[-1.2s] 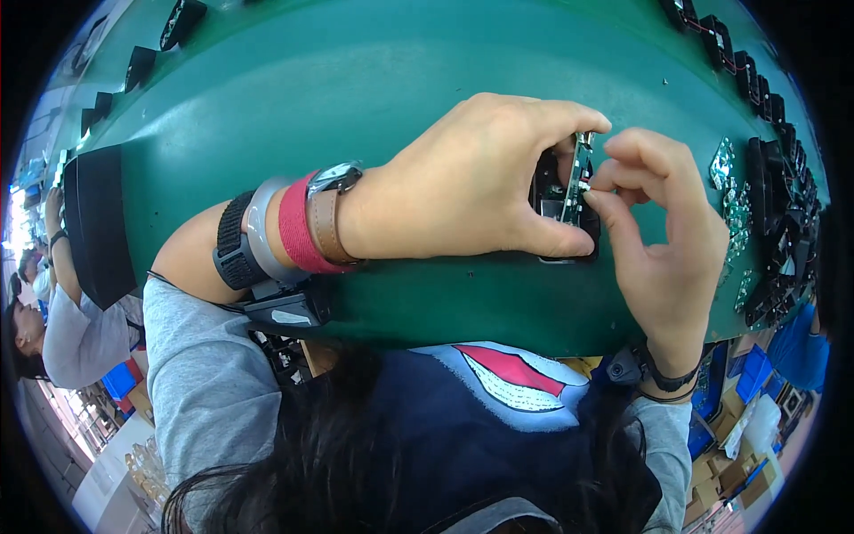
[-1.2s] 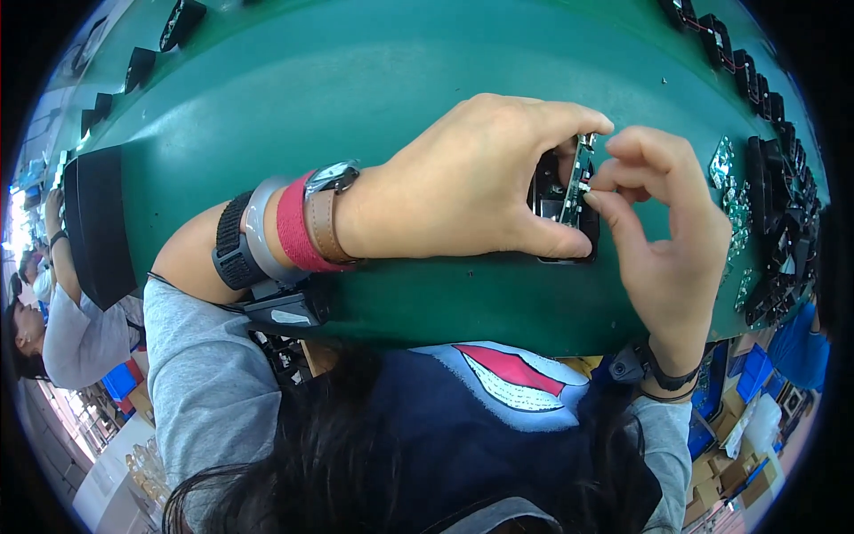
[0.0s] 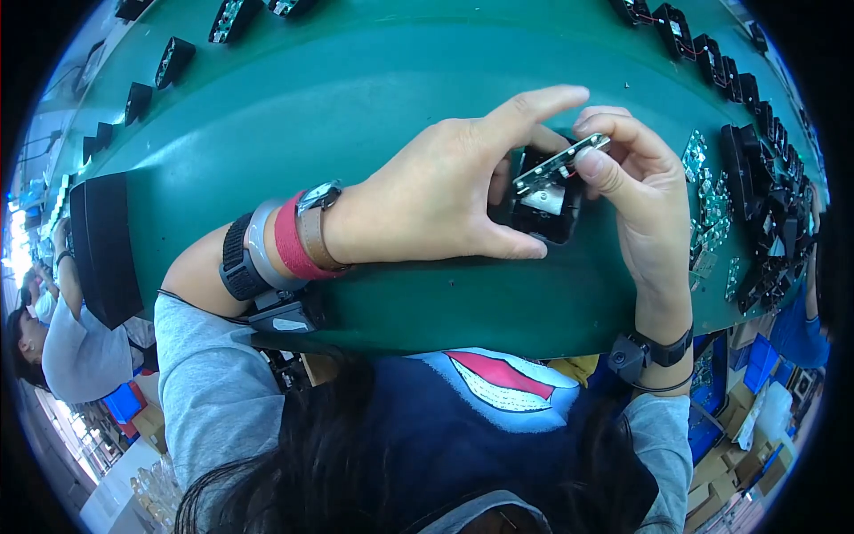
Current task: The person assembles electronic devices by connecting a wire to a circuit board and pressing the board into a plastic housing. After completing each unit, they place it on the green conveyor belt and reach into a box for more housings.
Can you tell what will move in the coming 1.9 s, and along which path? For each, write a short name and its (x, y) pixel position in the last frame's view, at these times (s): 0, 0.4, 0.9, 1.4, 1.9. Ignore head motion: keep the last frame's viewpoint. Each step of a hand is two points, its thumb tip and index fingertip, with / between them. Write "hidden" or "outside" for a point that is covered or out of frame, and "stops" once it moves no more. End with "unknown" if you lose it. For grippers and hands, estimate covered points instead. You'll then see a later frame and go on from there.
green circuit board: (560, 163) (542, 164) (555, 182) (535, 193) (529, 197)
black plastic housing: (547, 198) (525, 183) (537, 195) (531, 198) (529, 198)
left hand: (529, 246)/(583, 101) (534, 230)/(549, 166) (535, 249)/(546, 175) (526, 243)/(522, 195) (513, 249)/(508, 206)
right hand: (577, 160)/(576, 132) (558, 166)/(558, 129) (560, 145)/(543, 134) (532, 159)/(538, 155) (541, 162)/(558, 163)

